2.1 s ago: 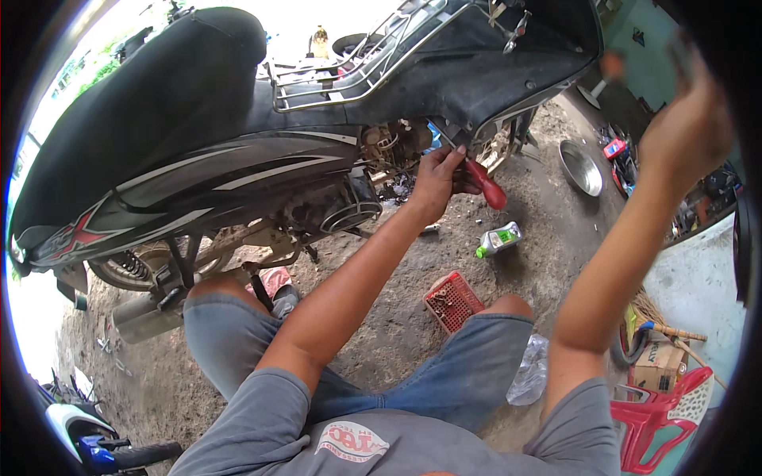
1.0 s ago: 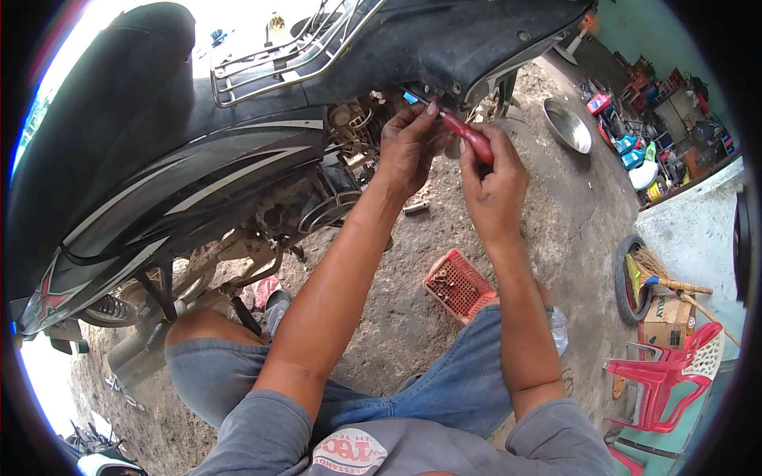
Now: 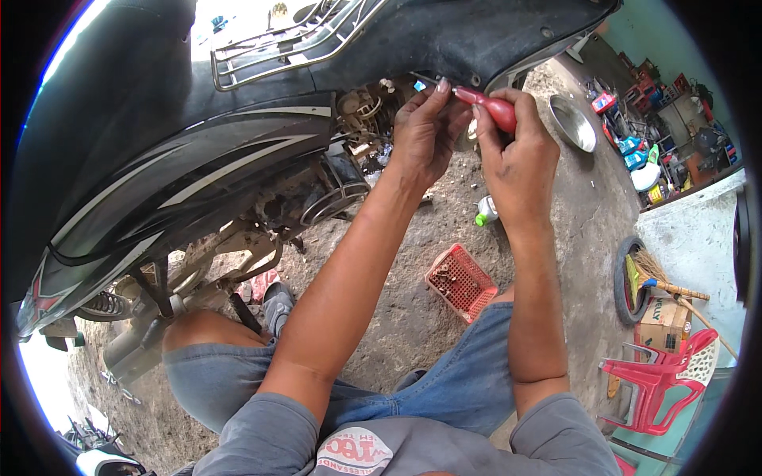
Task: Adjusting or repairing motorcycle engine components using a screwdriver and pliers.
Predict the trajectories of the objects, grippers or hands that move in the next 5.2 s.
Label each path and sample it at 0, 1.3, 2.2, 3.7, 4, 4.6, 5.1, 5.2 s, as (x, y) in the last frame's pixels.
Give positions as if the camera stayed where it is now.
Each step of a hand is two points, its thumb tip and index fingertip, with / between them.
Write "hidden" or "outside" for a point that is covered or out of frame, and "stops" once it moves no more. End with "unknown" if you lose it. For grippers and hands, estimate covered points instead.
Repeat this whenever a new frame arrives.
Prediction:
red-handled screwdriver: (479, 101) (466, 86) stops
right hand: (478, 109)/(498, 99) (457, 86)/(487, 78) (462, 84)/(490, 101) (469, 92)/(490, 82) stops

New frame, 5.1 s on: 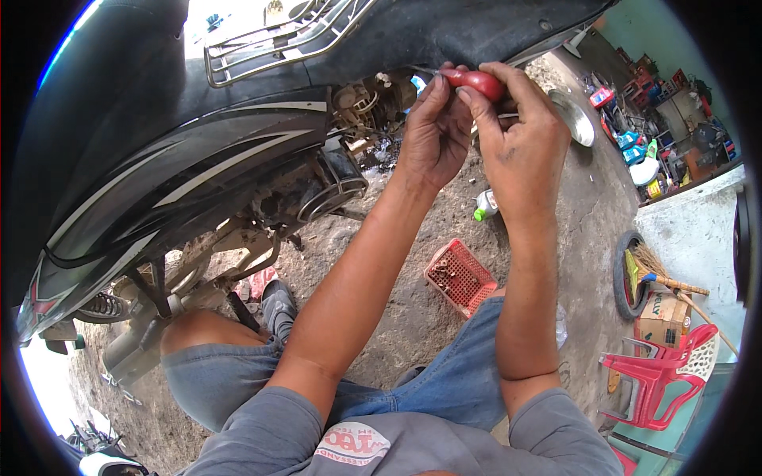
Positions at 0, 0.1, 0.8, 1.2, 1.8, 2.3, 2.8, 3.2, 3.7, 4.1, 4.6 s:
red-handled screwdriver: (468, 80) (466, 80) (462, 81) (460, 86) (451, 132) (456, 133) stops
left hand: (430, 78)/(447, 68) (429, 79)/(447, 69) (421, 78)/(454, 78) (416, 79)/(439, 73) (427, 92)/(430, 92) (428, 92)/(430, 90) (426, 89)/(428, 85) (427, 90)/(430, 89) stops
right hand: (471, 91)/(489, 71) (469, 89)/(488, 76) (460, 77)/(493, 110) (454, 87)/(489, 111) (458, 161)/(478, 167) (465, 161)/(484, 163) (463, 157)/(487, 159) (464, 157)/(488, 160) (465, 158)/(488, 158) (465, 148)/(487, 155) (488, 135)/(471, 151)

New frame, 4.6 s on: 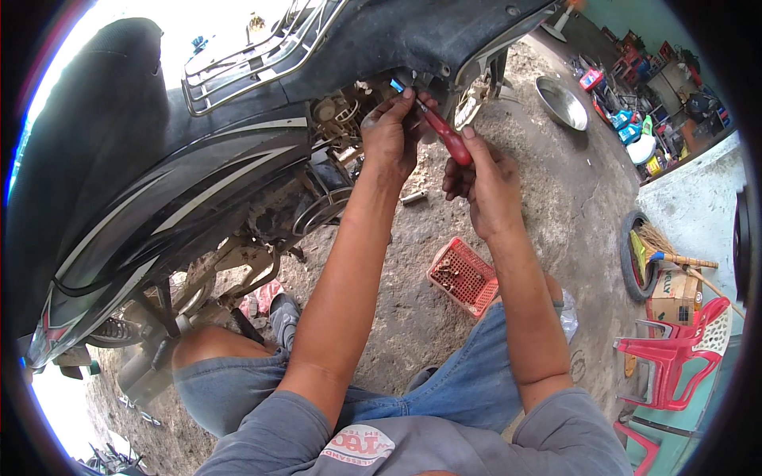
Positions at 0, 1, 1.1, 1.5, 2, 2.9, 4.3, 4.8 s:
right hand: (469, 130)/(455, 148) (454, 138)/(455, 146) (455, 137)/(456, 146) stops

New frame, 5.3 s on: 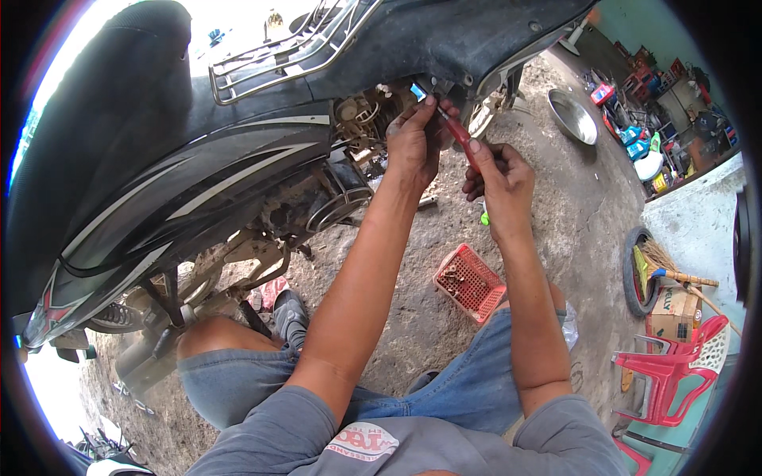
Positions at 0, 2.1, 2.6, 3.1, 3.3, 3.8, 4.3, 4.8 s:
red-handled screwdriver: (457, 131) (462, 126) (466, 129) (468, 129) (469, 129) (467, 131) (454, 139) (430, 166)
left hand: (429, 97)/(434, 100) (460, 127)/(470, 135) (459, 127)/(469, 134) (460, 127)/(470, 134) (461, 127)/(470, 134) (460, 127)/(469, 132) (448, 127)/(450, 122) (427, 167)/(431, 166)
right hand: (476, 143)/(473, 155) (489, 135)/(480, 147) (488, 135)/(481, 148) (489, 135)/(481, 146) (489, 134)/(481, 147) (488, 136)/(481, 148) (471, 154)/(462, 167) (453, 198)/(439, 210)

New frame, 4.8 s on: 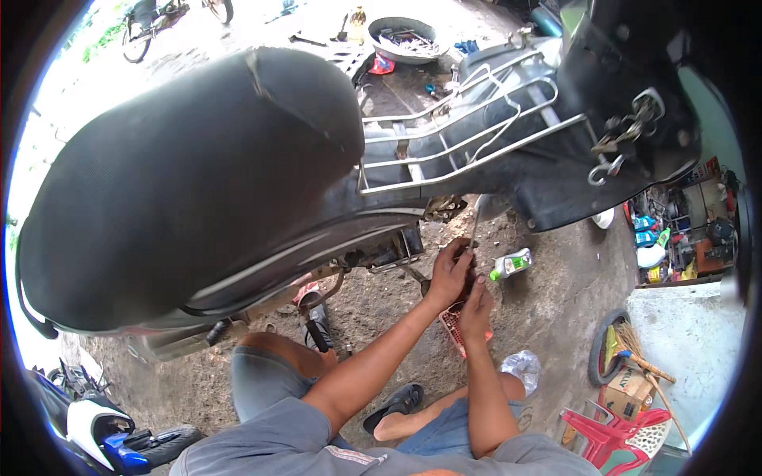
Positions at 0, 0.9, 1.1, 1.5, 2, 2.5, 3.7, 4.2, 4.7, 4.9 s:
red-handled screwdriver: (472, 248) outside outside outside outside outside outside outside outside outside
black motorcycle handlebar with speedometer and mirrors: (631, 36) (613, 53) (604, 68) (601, 63) (601, 55) (602, 55) (605, 43) (607, 34) (619, 36) (611, 28)
left hand: (470, 251)/(472, 248) outside outside outside outside outside outside stops
right hand: (480, 279)/(465, 279) (725, 237)/(731, 197) (709, 237)/(710, 212) (706, 253)/(719, 229) (710, 250)/(721, 228) (706, 245)/(711, 231) (703, 247)/(709, 239) (705, 244)/(715, 227) (707, 239)/(714, 219) (701, 247)/(712, 221)

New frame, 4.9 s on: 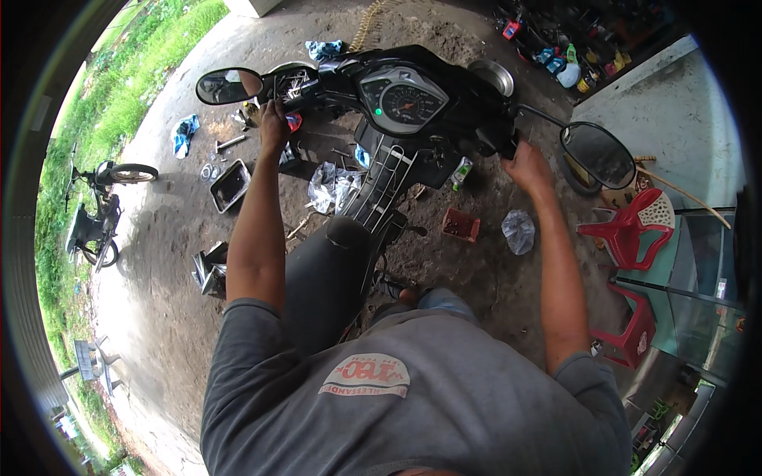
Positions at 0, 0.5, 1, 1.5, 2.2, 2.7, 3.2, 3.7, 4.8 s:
red-handled screwdriver: (274, 101) (278, 99) (275, 102) (275, 103) (266, 161) (317, 256) (310, 251) (408, 258) (582, 141)
black motorcycle handlebar with speedometer and mirrors: (404, 101) (408, 101) (406, 100) (405, 99) (401, 101) (404, 100) (397, 99) (383, 97) (383, 97)
left hand: (280, 99)/(281, 102) (281, 99)/(282, 102) (280, 101)/(281, 103) (280, 104)/(281, 107) (277, 158)/(280, 153) (302, 240)/(316, 237) (297, 240)/(310, 237) (397, 239)/(408, 237) (582, 143)/(575, 147)
right hand: (506, 160)/(517, 133) (507, 160)/(516, 129) (510, 158)/(520, 130) (502, 159)/(514, 128) (505, 156)/(515, 125) (503, 159)/(515, 127) (489, 153)/(504, 129) (530, 203)/(533, 185) (585, 146)/(581, 140)

